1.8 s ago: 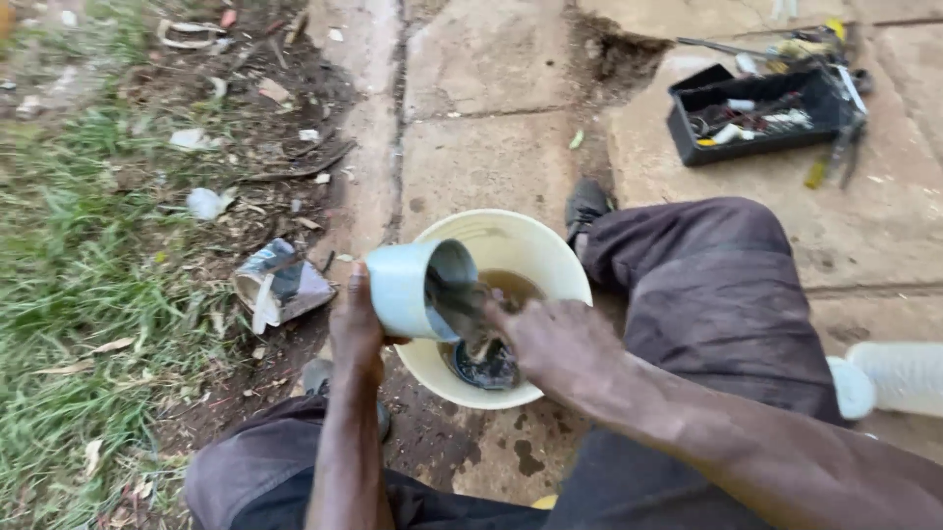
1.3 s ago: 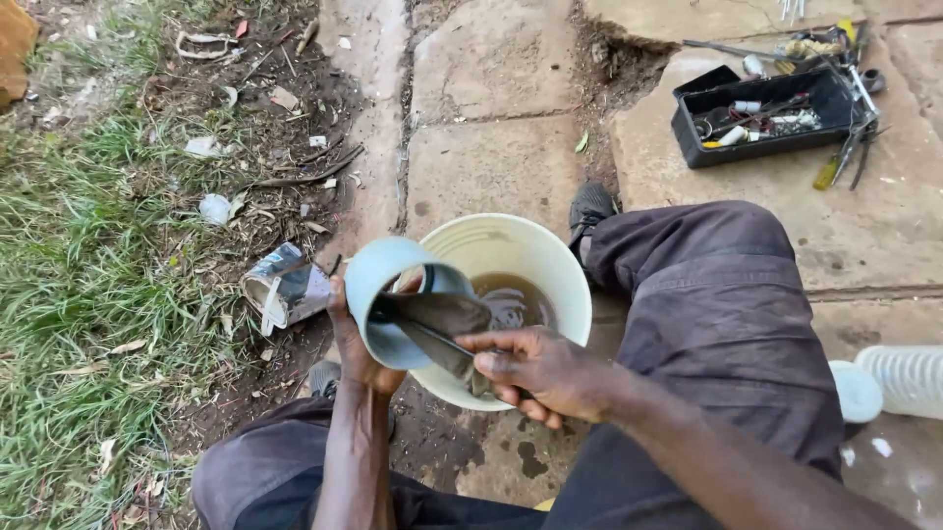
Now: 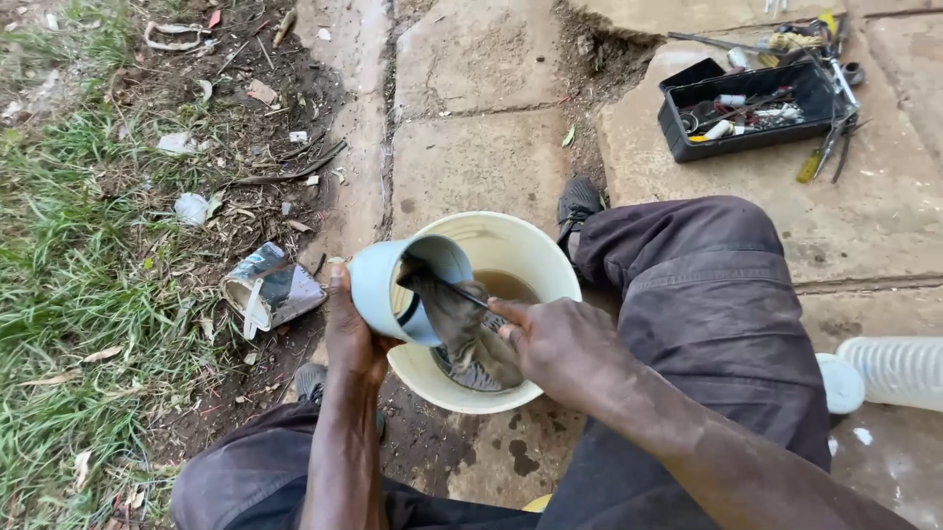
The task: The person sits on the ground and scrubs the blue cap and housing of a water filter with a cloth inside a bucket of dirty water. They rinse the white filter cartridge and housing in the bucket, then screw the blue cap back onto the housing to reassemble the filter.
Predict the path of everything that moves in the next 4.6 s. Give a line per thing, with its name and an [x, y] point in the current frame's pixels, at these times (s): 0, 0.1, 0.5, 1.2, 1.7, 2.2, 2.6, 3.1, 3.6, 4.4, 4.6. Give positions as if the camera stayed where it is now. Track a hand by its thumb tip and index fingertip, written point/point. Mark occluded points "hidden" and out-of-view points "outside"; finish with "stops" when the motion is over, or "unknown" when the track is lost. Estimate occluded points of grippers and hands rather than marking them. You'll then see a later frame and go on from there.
pale blue outer housing sleeve: [408, 290] [414, 293] [422, 294] [498, 363] [501, 394] [492, 337] [456, 324] [440, 306] [426, 298] [437, 279] [421, 269]
dirty grey cloth: [461, 324] [463, 324] [468, 346] hidden hidden hidden hidden hidden hidden hidden hidden
long black-handled screwdriver: [486, 305] [483, 305] [524, 330] [537, 235] [535, 240] [531, 196] [536, 197] [536, 187] [809, 214] hidden hidden
left hand: [333, 259]/[378, 274] [342, 260]/[381, 273] [376, 271]/[391, 304] [484, 318]/[465, 348] [489, 358]/[489, 361] [466, 284]/[487, 295] [438, 253]/[462, 287] [394, 275]/[415, 305] [381, 273]/[397, 287] [395, 261]/[408, 268] [380, 248]/[399, 259]
right hand: [510, 332]/[496, 317] [504, 330]/[483, 322] [553, 345]/[532, 335] [549, 275]/[553, 272] [544, 281]/[551, 281] [548, 250]/[541, 245] [555, 241]/[539, 233] [544, 233]/[535, 224] [781, 236]/[789, 241] [840, 228]/[848, 250] [658, 204]/[646, 201]

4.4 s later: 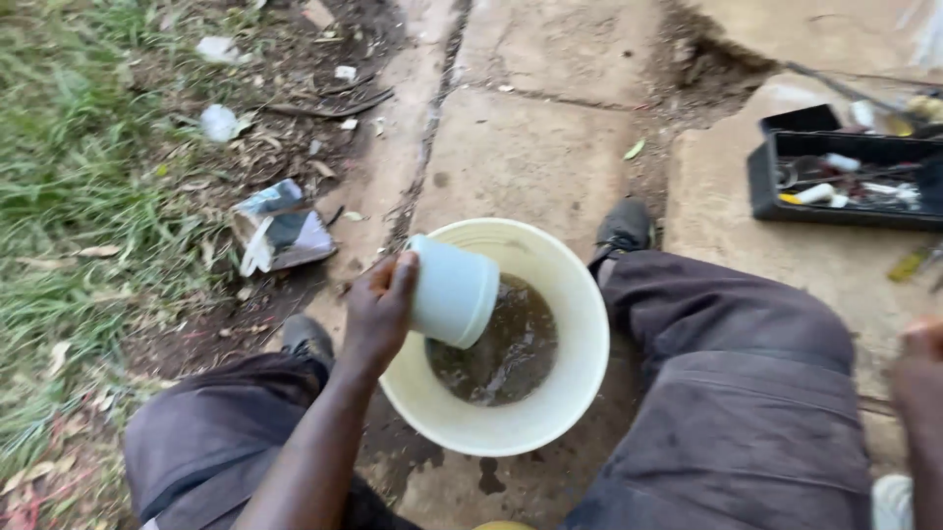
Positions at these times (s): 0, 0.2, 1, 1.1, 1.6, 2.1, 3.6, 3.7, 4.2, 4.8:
pale blue outer housing sleeve: [449, 291] [436, 280] [394, 252] [395, 253] [391, 276] [386, 296] [437, 331] [438, 329] [486, 360] [472, 368]
bright blue filter cap: hidden hidden hidden hidden [531, 330] [516, 354] [492, 383] [492, 383] hidden hidden
pale blue inner housing cup: [851, 522] [851, 522] [851, 522] [851, 522] [851, 522] [851, 522] [936, 454] outside outside [475, 404]
left hand: [408, 262]/[421, 269] [396, 246]/[413, 259] [352, 229]/[376, 262] [350, 228]/[377, 261] [326, 241]/[359, 253] [298, 269]/[329, 262] [357, 290]/[392, 294] [362, 294]/[402, 296] [406, 331]/[420, 296] [406, 319]/[437, 310]
right hand: [899, 343]/[899, 368] [722, 278]/[709, 269] [459, 351]/[464, 362] [461, 342]/[471, 346] [553, 267]/[563, 288] [525, 292]/[516, 301] [891, 439]/outside outside [432, 474]/[482, 353] [531, 418]/[548, 338]

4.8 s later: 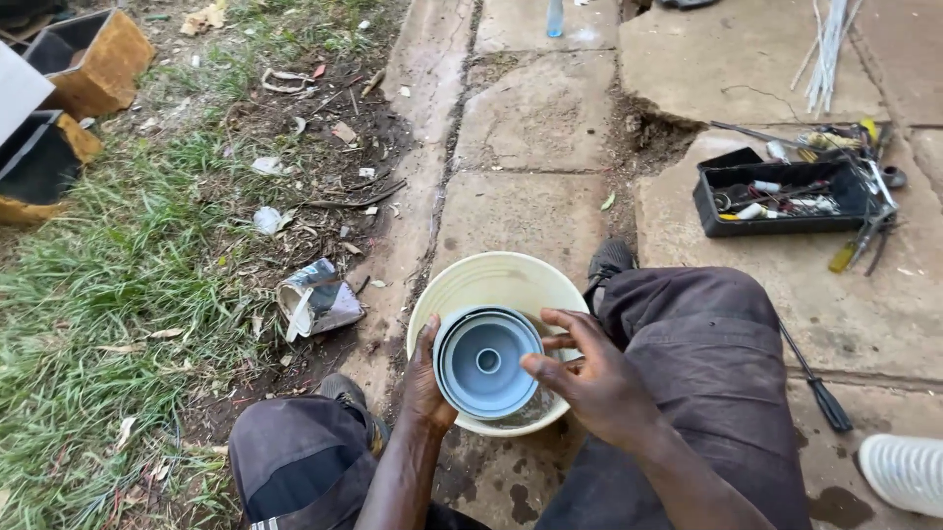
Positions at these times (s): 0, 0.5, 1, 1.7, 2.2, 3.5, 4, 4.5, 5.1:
pale blue outer housing sleeve: [488, 362] [508, 350] [512, 373] [518, 367] [498, 339] [501, 317] [489, 270] [477, 285] [415, 265]
pale blue inner housing cup: [488, 361] [506, 350] [510, 369] [500, 353] [493, 343] hidden hidden [481, 339] [426, 327]
left hand: [432, 323]/[456, 320] [449, 323]/[487, 318] [463, 334]/[487, 322] [467, 340]/[490, 312] [433, 327]/[464, 314] unknown
right hand: [529, 364]/[540, 317] [543, 343]/[550, 318] [545, 355]/[567, 349] [522, 367]/[521, 365] [497, 417]/[553, 283] [506, 340]/[551, 267] [512, 300]/[517, 277] outside [647, 392]/[629, 349]

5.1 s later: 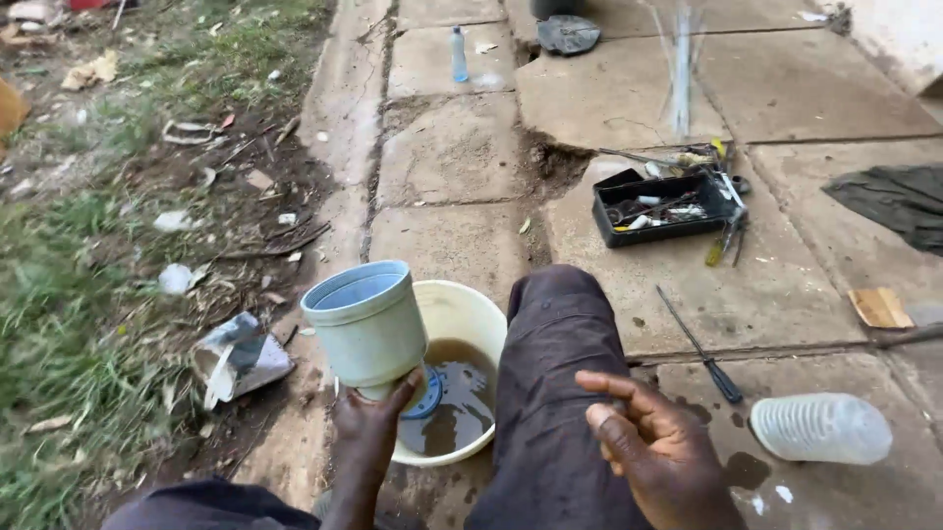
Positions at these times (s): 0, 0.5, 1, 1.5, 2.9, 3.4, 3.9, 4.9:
pale blue outer housing sleeve: [365, 324] [381, 332] [405, 350] [428, 363] [438, 381] [440, 391] [432, 348] [429, 368]
pale blue inner housing cup: [377, 386] [405, 396] [409, 370] [412, 378] [412, 388] [420, 390] [416, 369] [410, 379]
white ribbed filter cartridge: [821, 428] [821, 428] [864, 464] hidden [587, 291] [563, 357] [495, 280] [521, 314]
left hand: [412, 385]/[370, 379] [425, 388]/[389, 375] [447, 415]/[403, 376] [442, 411]/[397, 364] [434, 408]/[387, 368] [448, 410]/[383, 363] [460, 395]/[378, 348] [450, 405]/[394, 367]
right hand: [588, 427]/[569, 388] [684, 388]/[676, 361] [869, 448]/[884, 467] unknown

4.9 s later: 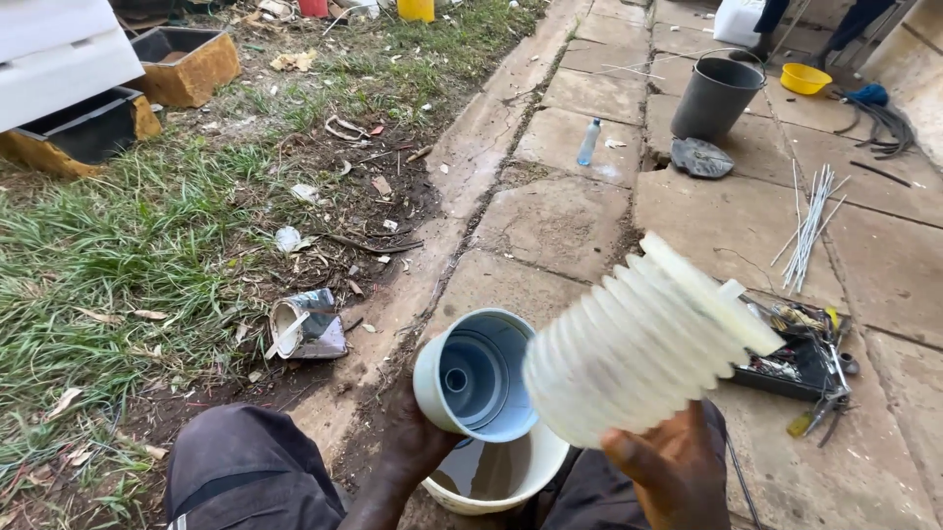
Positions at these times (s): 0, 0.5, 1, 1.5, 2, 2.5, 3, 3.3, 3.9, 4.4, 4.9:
pale blue outer housing sleeve: [477, 375] [475, 381] [488, 392] [478, 367] [457, 352] [437, 352] [408, 339] [412, 345] [419, 354] [423, 364] [419, 356]
bright blue filter cap: [474, 423] [474, 423] [474, 423] [474, 423] [474, 423] [474, 420] [474, 418] [504, 368] [520, 362] [507, 408] [511, 391]
white ribbed filter cartridge: [645, 343] [508, 354] [523, 358] [496, 318] [468, 292] [443, 298] [408, 276] [415, 284] [422, 296] stops
left hand: [484, 416]/[448, 363] [497, 431]/[457, 352] [504, 449]/[481, 364] [496, 431]/[461, 376] [482, 401]/[443, 354] [460, 381]/[413, 336] [440, 377]/[395, 339] [446, 383]/[401, 345] [452, 398]/[410, 351] [457, 409]/[415, 362] [454, 403]/[416, 362]
right hand: [609, 445]/[646, 341] [569, 419]/[576, 347] [505, 395]/[529, 325] [574, 351]/[582, 306] [499, 341]/[495, 343] [446, 434]/[449, 440] [492, 393]/[477, 411] [526, 328]/[510, 365] [550, 320]/[523, 353] [495, 385]/[512, 383] [523, 346]/[504, 384]

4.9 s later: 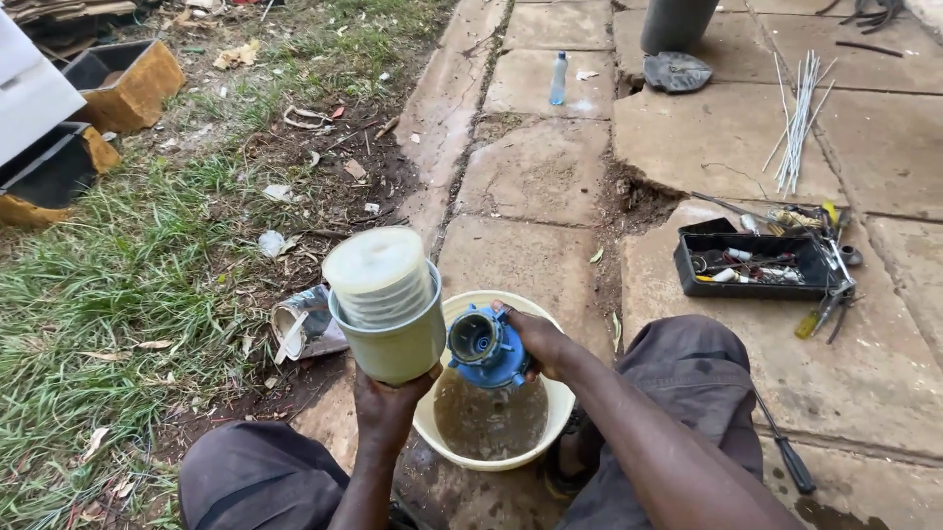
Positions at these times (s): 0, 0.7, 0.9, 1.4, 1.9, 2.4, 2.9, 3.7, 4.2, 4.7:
pale blue outer housing sleeve: [392, 331] [400, 335] [398, 333] [406, 339] [393, 328] [388, 334] [399, 336] [445, 347] [457, 331] [462, 318]
bright blue filter cap: [486, 347] [488, 350] [485, 348] [481, 341] [491, 322] [493, 317] [497, 297] [557, 272] [553, 269] [533, 274]
pale blue inner housing cup: hidden hidden hidden hidden hidden hidden hidden hidden [425, 374] [431, 354]
white ribbed filter cartridge: [379, 275] [372, 275] [368, 276] [391, 280] [374, 269] [371, 273] [383, 276] [477, 306] [503, 293] [510, 281]
left hand: [435, 371]/[391, 338] [440, 384]/[415, 346] [438, 385]/[415, 351] [444, 388]/[413, 346] [435, 375]/[398, 337] [450, 378]/[400, 336] [444, 382]/[401, 343] [456, 406]/[414, 339] [449, 388]/[407, 327] [454, 375]/[406, 320]
right hand: [496, 300]/[485, 341] [505, 302]/[494, 335] [506, 308]/[506, 332] [464, 389]/[491, 298] [516, 290]/[499, 319] [544, 272]/[488, 305] [571, 247]/[505, 276] [603, 267]/[581, 239] [609, 251]/[584, 221] [595, 265]/[578, 212]

